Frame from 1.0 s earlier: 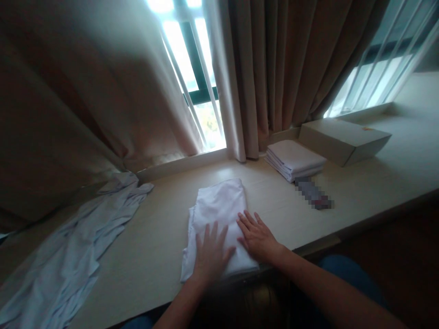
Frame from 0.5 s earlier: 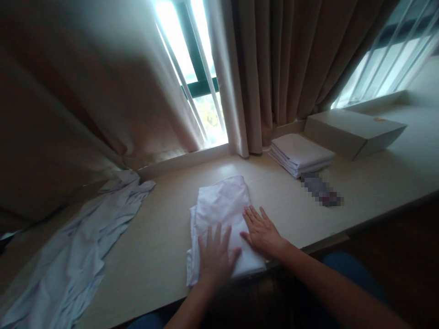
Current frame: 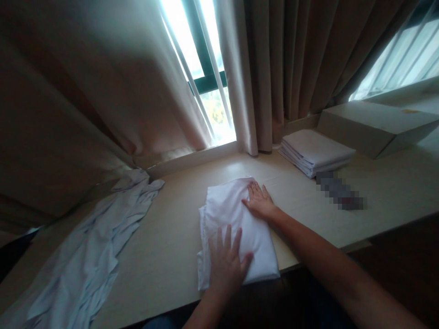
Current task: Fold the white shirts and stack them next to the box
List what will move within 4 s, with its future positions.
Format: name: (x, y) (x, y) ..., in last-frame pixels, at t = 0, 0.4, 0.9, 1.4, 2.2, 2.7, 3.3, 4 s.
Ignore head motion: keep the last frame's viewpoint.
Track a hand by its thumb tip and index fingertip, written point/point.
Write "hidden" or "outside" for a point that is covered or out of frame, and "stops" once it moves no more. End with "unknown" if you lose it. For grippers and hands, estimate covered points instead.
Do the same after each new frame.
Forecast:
folded white shirt: (237, 230) (237, 230) (237, 230) (237, 230) (230, 227) stops
left hand: (247, 252)/(241, 229) (248, 252)/(240, 229) (248, 252)/(241, 230) (248, 252)/(238, 231) (208, 252)/(207, 251) (212, 247)/(216, 241) (208, 254)/(209, 256) (210, 254)/(214, 266)
right hand: (242, 199)/(249, 185) (240, 185)/(247, 175) (253, 251)/(251, 226) (263, 271)/(258, 243) (266, 225)/(265, 213) (263, 226)/(267, 214) stops

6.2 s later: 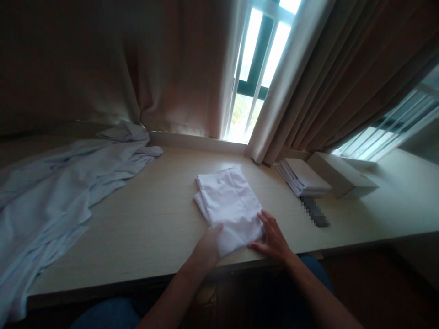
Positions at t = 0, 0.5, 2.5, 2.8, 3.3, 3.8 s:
folded white shirt: (230, 207) (230, 208) (235, 219) (236, 217) (237, 221) (237, 221)
right hand: (252, 245)/(259, 215) (264, 230)/(265, 214) (272, 223)/(271, 221) (269, 224)/(269, 222) stops

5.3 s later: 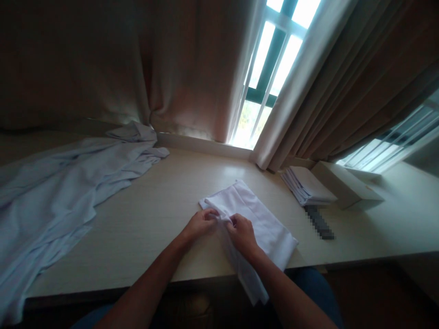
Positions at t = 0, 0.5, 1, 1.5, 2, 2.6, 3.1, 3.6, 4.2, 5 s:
folded white shirt: (254, 230) (254, 230) (254, 231) (252, 228) (246, 226) (246, 229) (247, 231) (247, 231) (243, 225) (242, 224)
left hand: (219, 222)/(219, 216) (221, 222)/(219, 214) (221, 219)/(219, 225) (223, 217)/(221, 211) (216, 214)/(216, 207) (215, 209)/(214, 204) (213, 211)/(212, 202) (209, 205)/(208, 200) (197, 211)/(195, 201) (216, 220)/(208, 224)
right hand: (229, 222)/(228, 225) (229, 226)/(227, 217) (234, 224)/(232, 220) (227, 229)/(224, 223) (244, 287)/(248, 273) (257, 282)/(249, 281) (257, 283)/(257, 280) (258, 285)/(258, 279) (271, 271)/(274, 267) (284, 230)/(286, 222)

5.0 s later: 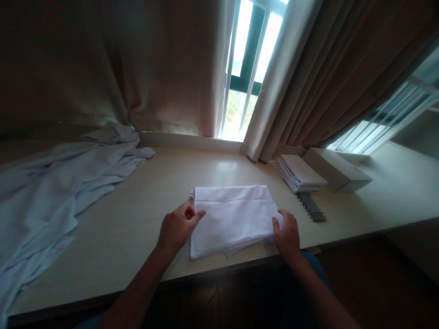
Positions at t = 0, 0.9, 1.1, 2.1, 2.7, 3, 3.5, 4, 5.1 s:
left hand: (206, 216)/(198, 221) (234, 246)/(230, 217) (237, 237)/(230, 214) (225, 212)/(213, 195) (242, 249)/(240, 216) (243, 248)/(239, 217) (227, 212)/(220, 197) (216, 210)/(204, 194) (235, 241)/(234, 217)
right hand: (275, 218)/(277, 211) (261, 225)/(263, 210) (263, 225)/(266, 210) (263, 225)/(266, 210) (215, 209)/(218, 193) (240, 203)/(243, 191) (258, 197)/(263, 188) unknown

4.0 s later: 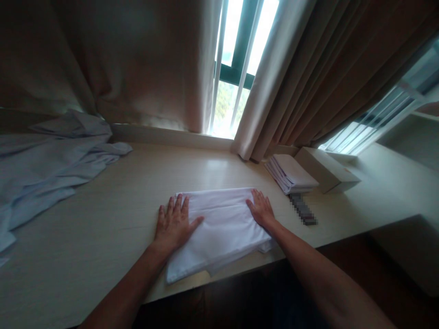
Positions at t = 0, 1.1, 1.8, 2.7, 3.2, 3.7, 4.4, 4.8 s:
folded white shirt: (219, 228) (219, 228) (219, 228) (218, 274) (244, 313) (221, 249) (227, 229) (225, 227)
left hand: (200, 217)/(187, 198) (220, 255)/(220, 226) (217, 277)/(232, 251) (161, 315)/(190, 288) (176, 279)/(191, 258) (184, 213)/(180, 216) (227, 216)/(224, 199) (224, 212)/(219, 195)

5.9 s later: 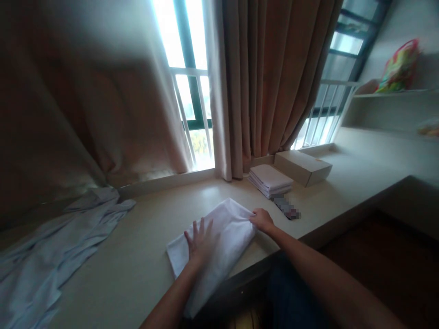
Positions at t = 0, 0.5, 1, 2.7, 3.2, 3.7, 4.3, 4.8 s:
left hand: (219, 233)/(212, 221) (217, 228)/(213, 220) (215, 225)/(212, 215) (182, 236)/(183, 240) unknown
right hand: (252, 219)/(253, 219) (244, 212)/(244, 213) (247, 208)/(248, 209) (205, 288)/(200, 281) (242, 247)/(237, 239) (242, 244)/(241, 240) (240, 249)/(241, 245) (236, 258)/(231, 243)

